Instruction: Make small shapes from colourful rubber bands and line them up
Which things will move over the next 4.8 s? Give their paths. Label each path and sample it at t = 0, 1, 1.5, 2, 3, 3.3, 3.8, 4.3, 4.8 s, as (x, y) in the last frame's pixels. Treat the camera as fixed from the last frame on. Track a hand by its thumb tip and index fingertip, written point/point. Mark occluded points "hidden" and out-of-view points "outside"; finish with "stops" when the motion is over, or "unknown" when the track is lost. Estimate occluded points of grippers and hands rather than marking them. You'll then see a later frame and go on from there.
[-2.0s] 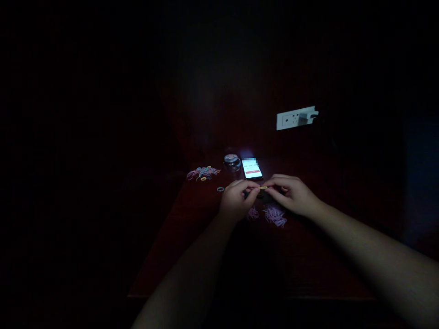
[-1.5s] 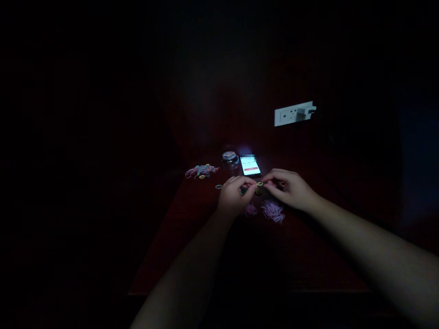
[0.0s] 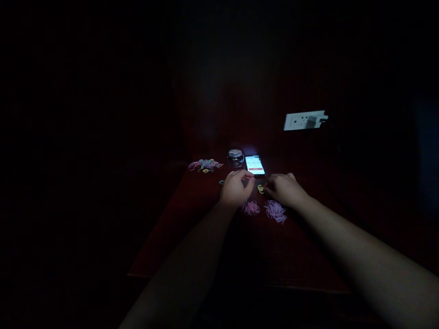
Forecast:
left hand: (253, 179)/(255, 178) (243, 176)/(245, 177) (212, 180)/(216, 180) (214, 175)/(214, 169) (214, 175)/(214, 175) (210, 172)/(213, 171) (230, 171)/(229, 167) (261, 190)/(264, 182) (262, 194)/(266, 187)
right hand: (266, 187)/(266, 189) (269, 187)/(269, 189) (274, 185)/(275, 188) (275, 182)/(276, 189) (275, 182)/(278, 189) (275, 183)/(277, 189) (270, 188)/(271, 191) (267, 191)/(265, 189) (268, 191)/(268, 194)

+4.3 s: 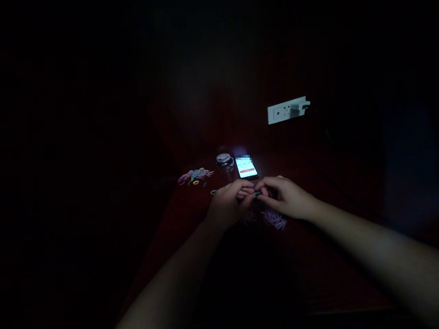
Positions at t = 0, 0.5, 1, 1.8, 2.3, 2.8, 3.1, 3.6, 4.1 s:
thin blue rubber band: (257, 194) (254, 196) (234, 191) hidden hidden hidden hidden hidden hidden
thin blue rubber band: (205, 184) (205, 184) hidden hidden hidden hidden (248, 191) (256, 196) (255, 197)
left hand: (252, 197)/(253, 187) (253, 200)/(256, 192) (231, 193)/(235, 188) (219, 215)/(227, 207) (201, 188)/(201, 185) (206, 186)/(207, 186) (243, 194)/(246, 193) (253, 201)/(257, 200) (253, 199)/(255, 198)

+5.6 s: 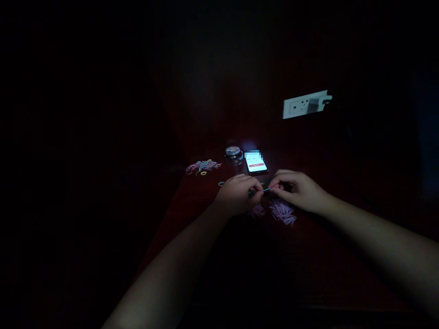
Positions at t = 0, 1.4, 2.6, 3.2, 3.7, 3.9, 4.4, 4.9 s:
left hand: (261, 194)/(260, 192) (258, 194)/(259, 195) (220, 210)/(220, 211) (233, 217)/(233, 195) (227, 205)/(226, 191) (208, 189)/(206, 183) (213, 178)/(208, 172) (206, 176)/(206, 174)
right hand: (271, 191)/(270, 192) (275, 190)/(283, 195) (288, 177)/(292, 181) (287, 177)/(291, 181) stops

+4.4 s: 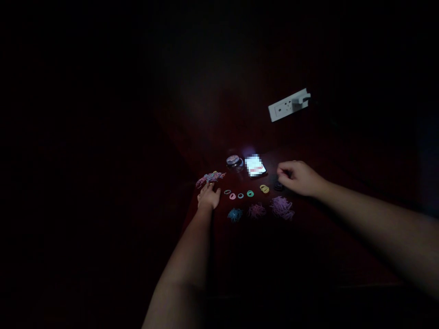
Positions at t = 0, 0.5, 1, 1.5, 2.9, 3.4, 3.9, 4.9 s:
yellow rubber band: (209, 185) (209, 184) (233, 179) (261, 188) (260, 189) (266, 178) (269, 178) (269, 185)
left hand: (220, 188)/(215, 183) (213, 187)/(214, 185) (231, 182)/(232, 176) (256, 192)/(257, 185) (254, 192)/(254, 190) (248, 192)/(245, 193) (232, 186)/(230, 187) (218, 185)/(217, 183)
right hand: (280, 177)/(286, 180) (280, 177)/(285, 180) (271, 178)/(273, 181) (263, 189)/(260, 191) (264, 187)/(266, 190) (268, 178)/(270, 182) (271, 180)/(273, 181) (275, 183)/(264, 183)

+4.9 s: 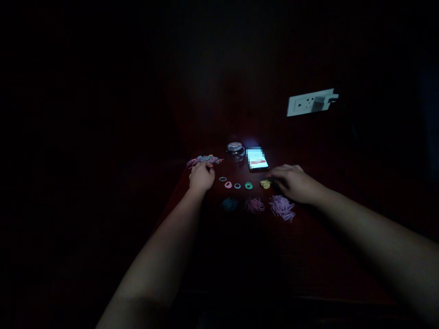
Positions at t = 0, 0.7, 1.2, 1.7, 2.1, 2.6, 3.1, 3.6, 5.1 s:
thin blue rubber band: hidden hidden hidden (255, 172) (264, 181) (266, 183) (263, 185) (256, 181) hidden
left hand: (212, 170)/(212, 168) (213, 173)/(215, 168) (214, 172)/(214, 167) (246, 172)/(248, 173) (260, 184)/(260, 183) (261, 185)/(263, 186) (256, 185)/(260, 187) (249, 181)/(251, 183) (250, 175)/(249, 177)
right hand: (276, 182)/(264, 179) (278, 176)/(271, 174) (279, 173)/(272, 172) (268, 181)/(265, 174) (266, 182)/(262, 182) (270, 183)/(268, 185) (274, 180)/(273, 183) (282, 170)/(282, 174) (274, 175)/(273, 179)

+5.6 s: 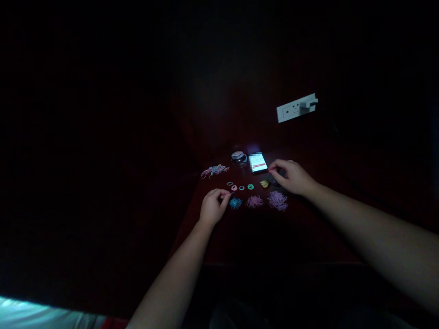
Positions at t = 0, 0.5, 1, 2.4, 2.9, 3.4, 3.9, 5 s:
left hand: (229, 195)/(230, 196) (228, 198)/(229, 200) (241, 210)/(239, 194) (236, 205)/(236, 204) (236, 203)/(235, 205) (233, 206)/(234, 205) (240, 203)/(234, 207) (218, 187)/(229, 193)

